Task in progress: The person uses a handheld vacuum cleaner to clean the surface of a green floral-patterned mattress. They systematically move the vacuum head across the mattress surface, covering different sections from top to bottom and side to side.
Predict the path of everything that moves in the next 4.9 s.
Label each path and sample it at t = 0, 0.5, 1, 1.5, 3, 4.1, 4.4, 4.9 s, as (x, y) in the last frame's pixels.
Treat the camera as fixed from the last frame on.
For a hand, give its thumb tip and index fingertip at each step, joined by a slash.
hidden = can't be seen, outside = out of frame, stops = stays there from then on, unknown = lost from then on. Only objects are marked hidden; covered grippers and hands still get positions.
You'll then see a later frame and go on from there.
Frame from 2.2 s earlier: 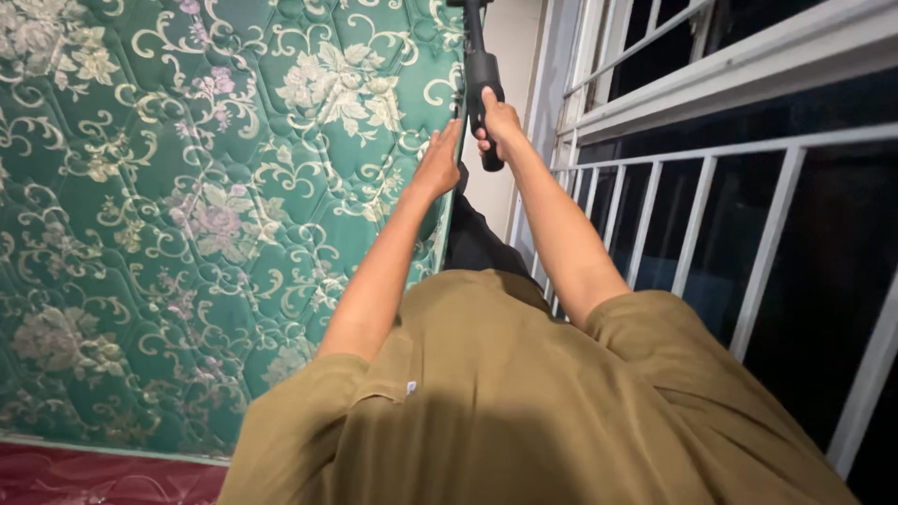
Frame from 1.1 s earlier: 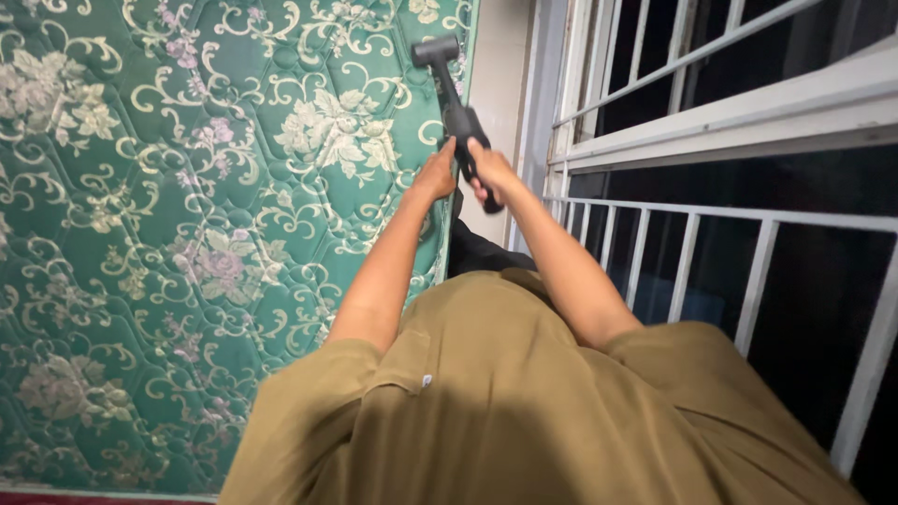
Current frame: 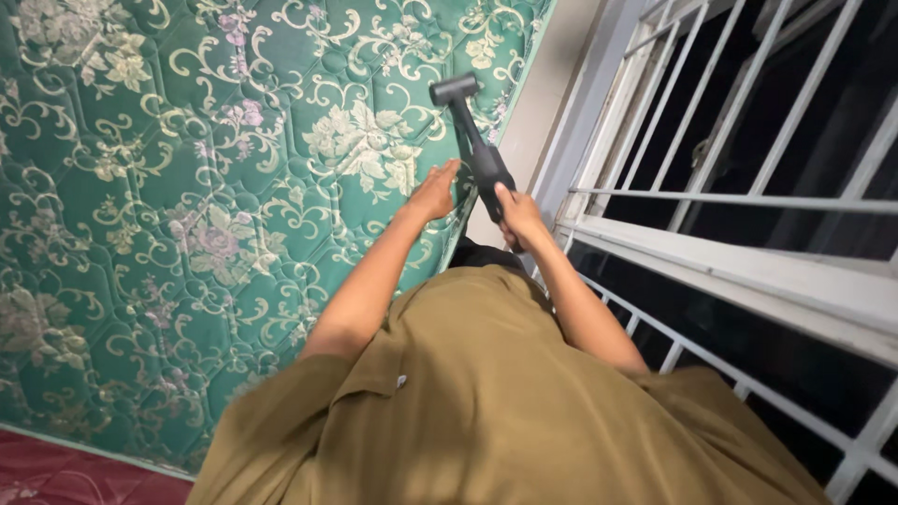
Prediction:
black handheld vacuum cleaner: (485, 163) (485, 141) (451, 102) (451, 97) outside outside outside outside
left hand: (443, 194)/(454, 161) (442, 171)/(447, 135) (434, 167)/(434, 131) (428, 160)/(423, 122) (412, 63)/(403, 21) (417, 43)/(405, 1) (391, 58)/(377, 19) (382, 25)/outside
right hand: (500, 184)/(500, 211) (489, 170)/(492, 197) (461, 120)/(464, 150) (459, 111)/(464, 139) outside/(422, 13) outside/(433, 31) outside/(422, 11) outside

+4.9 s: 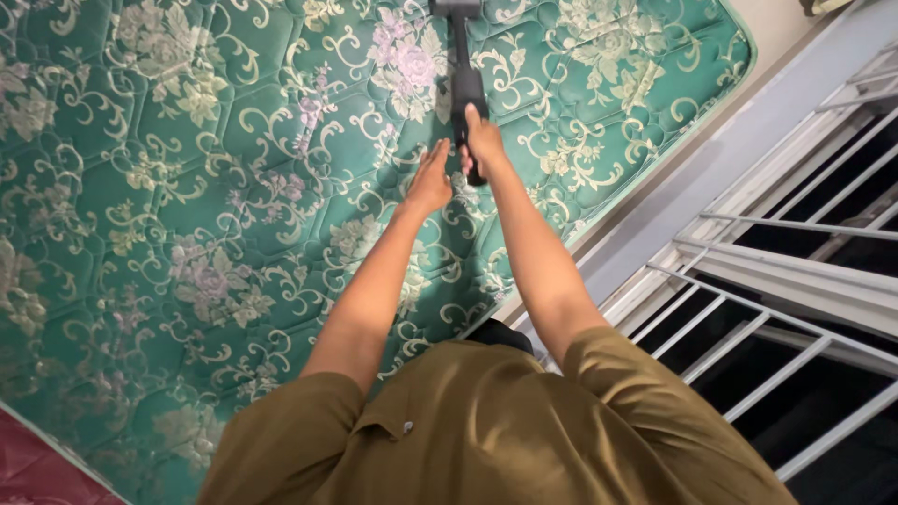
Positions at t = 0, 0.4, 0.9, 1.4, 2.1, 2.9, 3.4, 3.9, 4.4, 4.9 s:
black handheld vacuum cleaner: (467, 87) (465, 148) (441, 158) (424, 147) (427, 197) (462, 298) (413, 264) (401, 252) (483, 264) (451, 228)
left hand: (444, 178)/(445, 139) (430, 196)/(428, 159) (416, 191)/(412, 153) (408, 205)/(404, 165) (405, 258)/(398, 220) (416, 294)/(420, 259) (410, 294)/(405, 257) (403, 308)/(389, 270) (458, 279)/(436, 246) (448, 268)/(419, 242)
right hand: (472, 107)/(465, 137) (473, 179)/(467, 207) (451, 185)/(456, 216) (430, 170)/(436, 195) (435, 218)/(441, 245) (477, 321)/(485, 345) (422, 281)/(438, 309) (411, 262)/(430, 288) (507, 269)/(537, 288) (472, 233)/(495, 247)

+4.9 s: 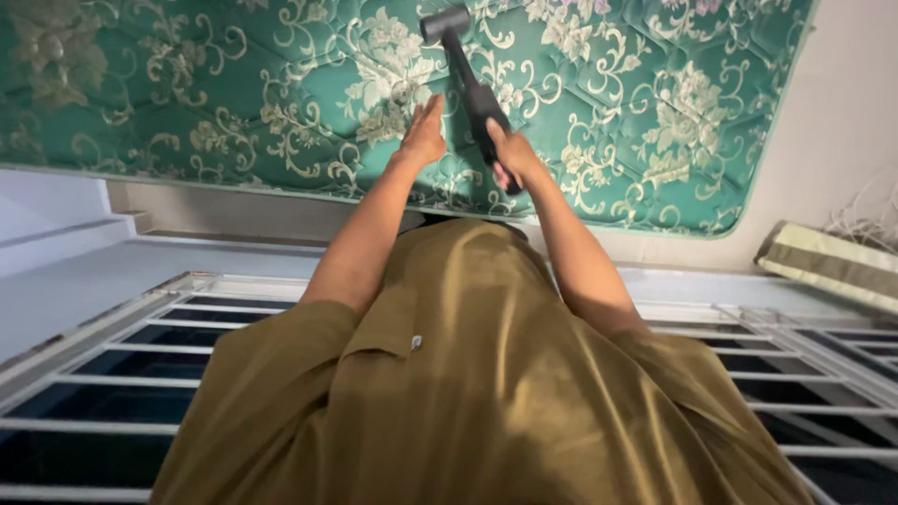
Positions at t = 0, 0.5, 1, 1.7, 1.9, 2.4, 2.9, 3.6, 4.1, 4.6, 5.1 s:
black handheld vacuum cleaner: (481, 101) (458, 42) (480, 86) (540, 56) (550, 32) (621, 77) (632, 110) (661, 78) (655, 88) (631, 121) (603, 112)
left hand: (435, 138)/(438, 94) (434, 131)/(444, 83) (447, 127)/(456, 83) (501, 117)/(513, 75) (538, 69)/(541, 32) outside outside (634, 81)/(644, 49) (618, 88)/(639, 48) (590, 105)/(608, 69) (540, 108)/(560, 75)
right hand: (492, 120)/(490, 153) (466, 57)/(458, 88) (487, 107)/(482, 139) (542, 79)/(530, 112) (555, 52)/(538, 87) (623, 97)/(603, 123) (628, 131)/(604, 155) (656, 98)/(632, 122) (649, 114)/(623, 136) (628, 145)/(608, 176) (591, 138)/(568, 159)

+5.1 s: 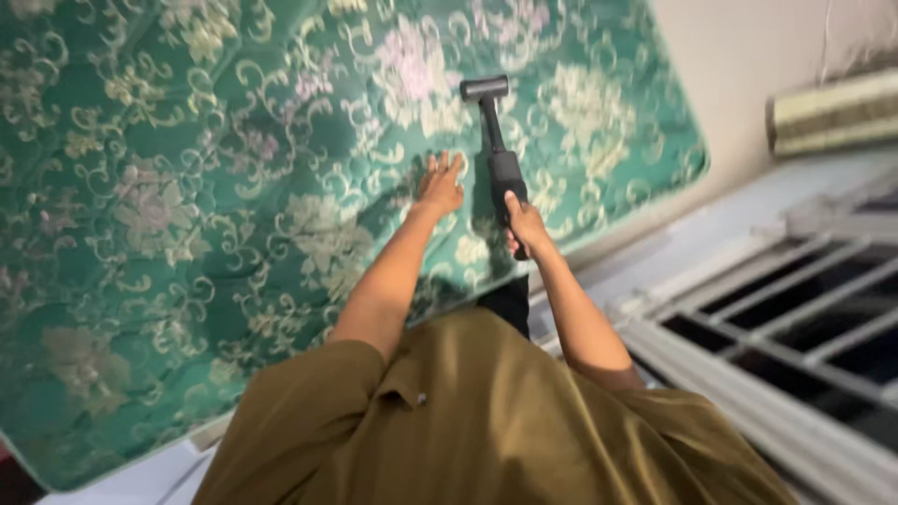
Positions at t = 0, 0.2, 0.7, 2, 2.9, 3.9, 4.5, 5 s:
black handheld vacuum cleaner: (504, 167) (471, 224) (453, 244) (429, 289) (387, 279) (330, 314) (330, 285) (324, 235)
left hand: (456, 188)/(455, 154) (434, 226)/(435, 190) (413, 266)/(421, 232) (394, 284)/(400, 255) (365, 298)/(376, 270) (314, 284)/(325, 255) (309, 262)/(318, 232) (305, 257)/(316, 224)
right hand: (508, 193)/(504, 218) (483, 246)/(477, 280) (453, 267)/(455, 276) (426, 302)/(421, 313) (389, 292)/(381, 303) (314, 339)/(315, 346) (317, 312)/(318, 320) (313, 254)/(315, 267)

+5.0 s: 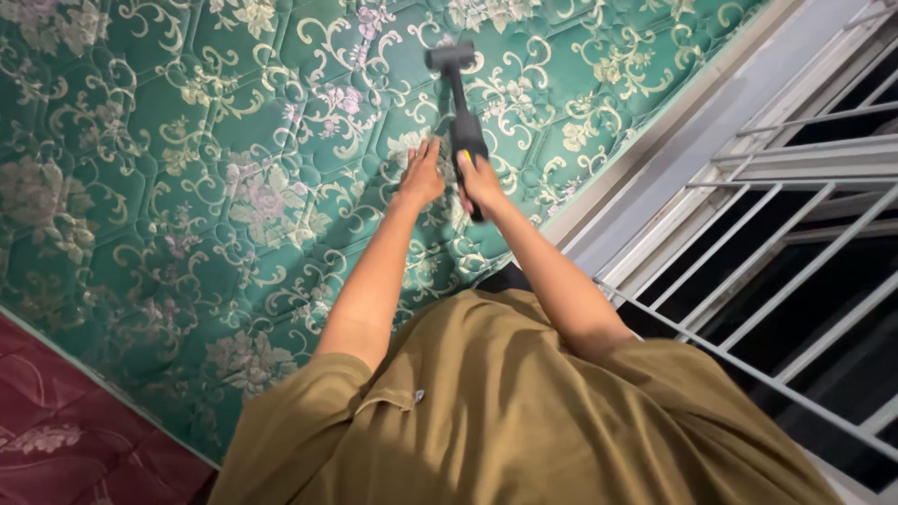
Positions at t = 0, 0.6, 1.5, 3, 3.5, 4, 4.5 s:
black handheld vacuum cleaner: (466, 130) (464, 104) (474, 124) (445, 85) (467, 89) outside outside
left hand: (437, 174)/(437, 137) (439, 161)/(437, 123) (434, 155)/(432, 117) (412, 132)/(401, 89) (410, 109)/(404, 70) (415, 4)/outside (428, 11)/outside
right hand: (461, 153)/(462, 170) (462, 129)/(461, 150) (477, 159)/(478, 177) (455, 117)/(456, 140) (471, 116)/(470, 136) outside outside/(428, 21)

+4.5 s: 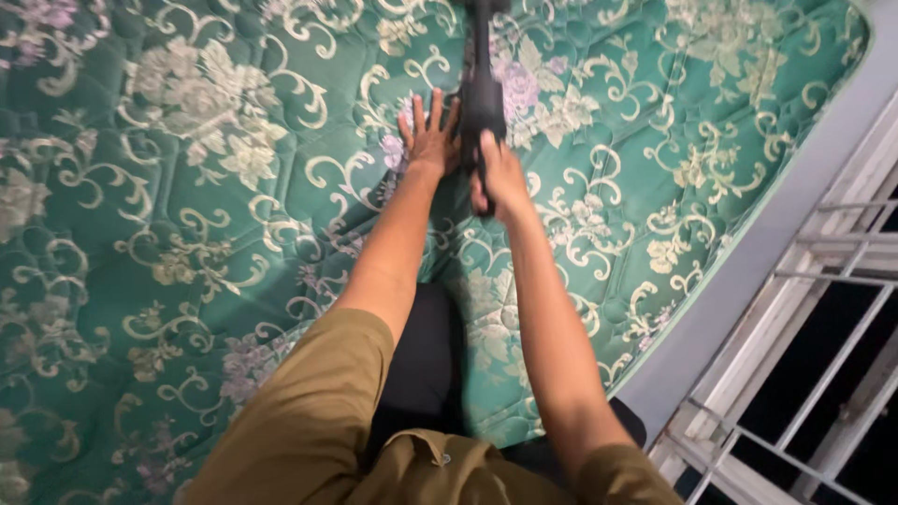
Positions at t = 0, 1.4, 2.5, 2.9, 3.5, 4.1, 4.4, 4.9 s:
black handheld vacuum cleaner: (483, 98) (506, 126) (463, 77) (474, 128) (504, 96) (535, 114) (549, 129) (560, 125)
left hand: (459, 133)/(452, 97) (471, 160)/(501, 120) (450, 114)/(466, 56) (451, 147)/(480, 112) (483, 119)/(505, 85) (496, 151)/(534, 114) (532, 143)/(550, 127) (543, 140)/(557, 123)
right hand: (488, 134)/(477, 157) (506, 167)/(495, 187) (476, 103)/(467, 135) (488, 157)/(477, 185) (505, 128)/(494, 155) (535, 149)/(520, 172) (567, 165)/(546, 185) (566, 157)/(548, 180)

